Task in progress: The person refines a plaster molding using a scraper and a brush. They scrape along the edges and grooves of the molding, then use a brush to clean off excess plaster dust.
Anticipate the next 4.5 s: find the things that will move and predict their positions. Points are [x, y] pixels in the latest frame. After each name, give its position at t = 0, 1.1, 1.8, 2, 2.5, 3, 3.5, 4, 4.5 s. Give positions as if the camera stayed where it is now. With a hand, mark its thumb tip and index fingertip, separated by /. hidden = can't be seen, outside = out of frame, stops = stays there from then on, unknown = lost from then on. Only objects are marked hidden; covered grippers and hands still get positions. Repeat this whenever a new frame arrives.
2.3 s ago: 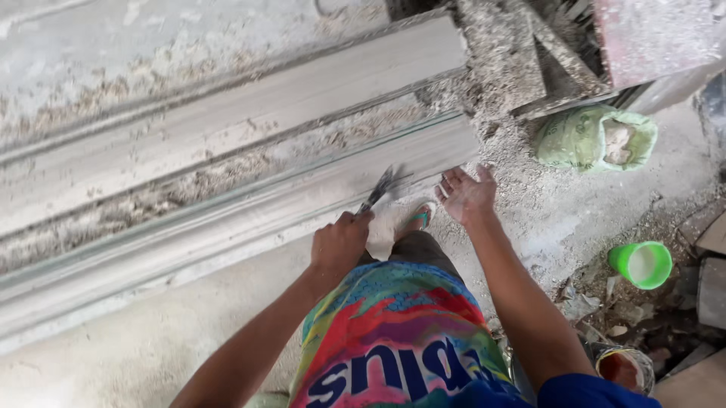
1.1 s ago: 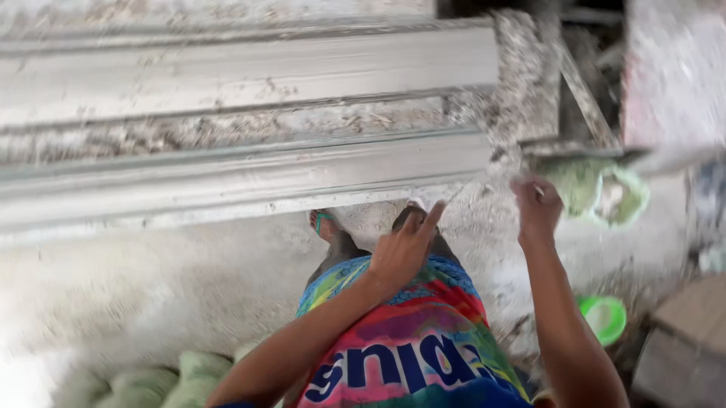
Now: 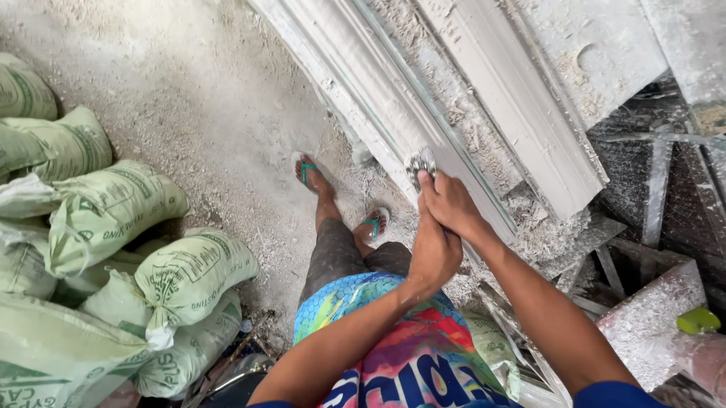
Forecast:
metal scraper with purple handle: [424, 179] outside outside outside outside outside outside outside outside
left hand: [451, 231]/[426, 188] outside outside outside outside outside outside outside outside
right hand: [420, 181]/[429, 202] outside outside outside outside outside outside outside outside

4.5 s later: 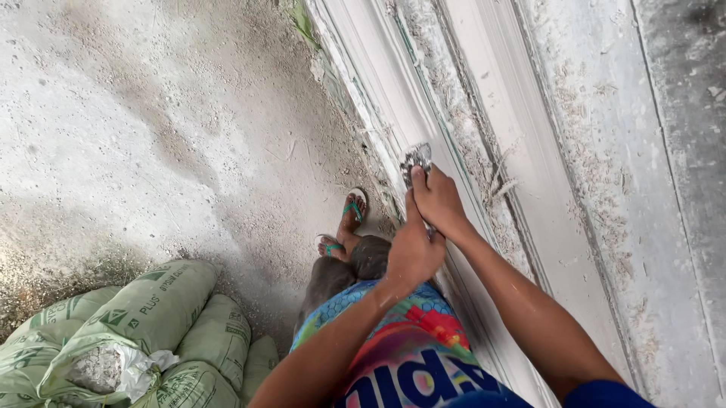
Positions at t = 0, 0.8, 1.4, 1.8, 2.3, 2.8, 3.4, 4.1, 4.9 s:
metal scraper with purple handle: [419, 173] outside outside outside [300, 19] [321, 31] outside [362, 107] [412, 194]
left hand: [435, 236]/[410, 198] [346, 37]/[319, 9] [325, 7]/outside [309, 5]/outside [299, 78]/[288, 44] [329, 89]/[311, 55] outside [305, 101]/[332, 114] [374, 188]/[387, 196]
right hand: [417, 176]/[418, 191] outside outside/[330, 9] outside [346, 39]/[366, 12] [340, 72]/[380, 24] [364, 107]/[414, 80] [353, 156]/[358, 184] [355, 261]/[356, 253]

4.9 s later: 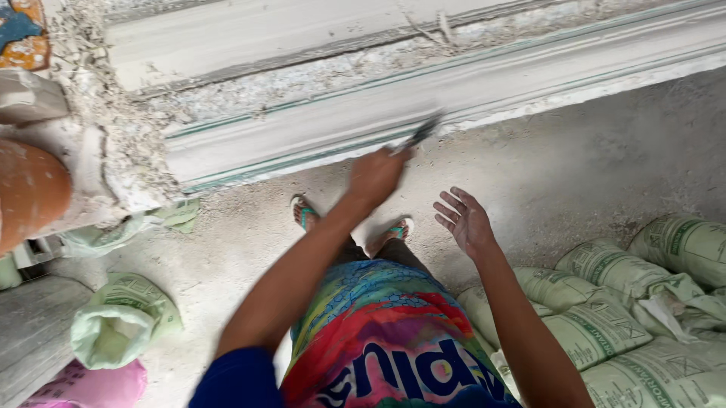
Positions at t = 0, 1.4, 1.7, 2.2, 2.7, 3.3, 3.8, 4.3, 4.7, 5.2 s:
metal scraper with purple handle: [416, 137] [513, 118] [681, 77] [702, 74] outside outside outside outside outside outside
left hand: [402, 171]/[412, 160] [491, 153]/[499, 146] [654, 115]/[670, 97] [683, 107]/[689, 98] outside outside outside outside outside outside
right hand: [462, 200]/[454, 195] [632, 200]/[614, 199] [674, 145]/[648, 142] outside outside outside outside outside outside outside

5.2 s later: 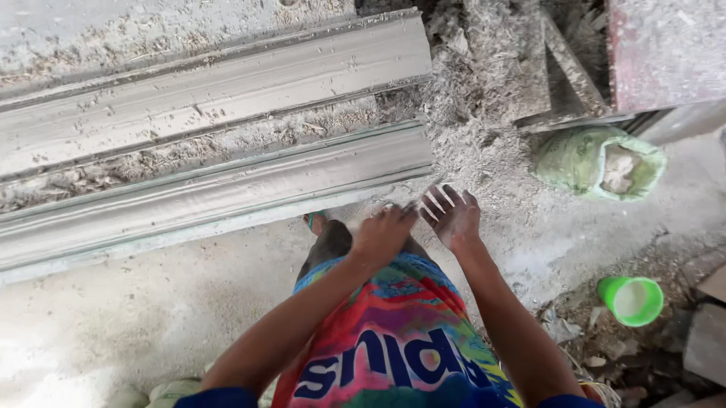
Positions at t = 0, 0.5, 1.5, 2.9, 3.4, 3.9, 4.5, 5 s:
metal scraper with purple handle: [411, 204] [413, 205] [298, 213] [410, 167] [421, 164] [380, 191] [454, 199] [460, 194]
left hand: [405, 227]/[415, 219] [395, 240]/[409, 225] [279, 236]/[288, 223] [403, 183]/[399, 194] [409, 180]/[405, 190] [361, 203]/[368, 201] [448, 221]/[443, 208] [433, 250]/[432, 222]
right hand: [465, 197]/[447, 193] [463, 178]/[443, 176] [369, 208]/[374, 199] [451, 182]/[429, 181] [455, 178]/[437, 176] [468, 186]/[460, 185] [464, 205]/[463, 209] [463, 200]/[452, 196]

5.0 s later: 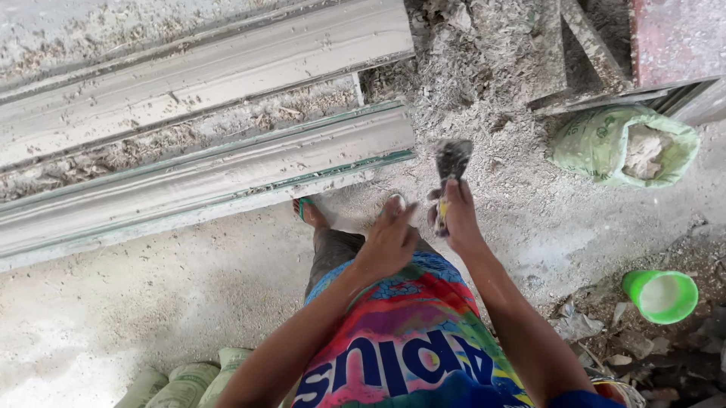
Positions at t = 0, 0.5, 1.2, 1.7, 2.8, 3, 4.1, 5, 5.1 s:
metal scraper with purple handle: [450, 179] [440, 162] [293, 203] [226, 214] [239, 212] [215, 214] [132, 240] stops
left hand: [417, 237]/[418, 208] [380, 242]/[381, 227] [298, 230]/[283, 205] [220, 222]/[220, 222] [245, 221]/[245, 218] [213, 227]/[214, 220] [130, 257]/[127, 245] [126, 243]/[121, 237] [118, 246]/[115, 239]
right hand: [452, 186]/[443, 182] [443, 172]/[442, 180] [314, 219]/[306, 199] [241, 231]/[242, 213] [235, 232]/[244, 214] [223, 230]/[225, 215] [137, 247]/[134, 235] [138, 246]/[147, 233] [142, 246]/[147, 234]

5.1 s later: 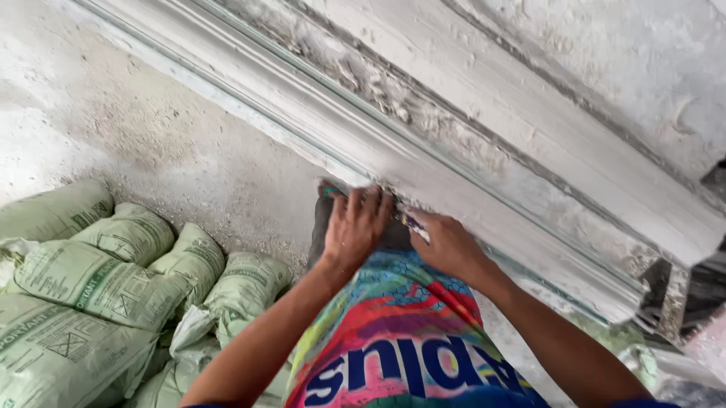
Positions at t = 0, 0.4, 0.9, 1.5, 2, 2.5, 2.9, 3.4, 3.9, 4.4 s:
metal scraper with purple handle: [400, 213] [363, 195] [130, 58] outside outside outside outside outside outside outside
left hand: [385, 211]/[387, 201] [341, 191]/[349, 183] [112, 60]/[117, 52] outside outside outside outside outside outside outside
right hand: [411, 235]/[405, 213] [369, 223]/[368, 201] [133, 82]/[150, 62] outside outside outside outside outside outside outside

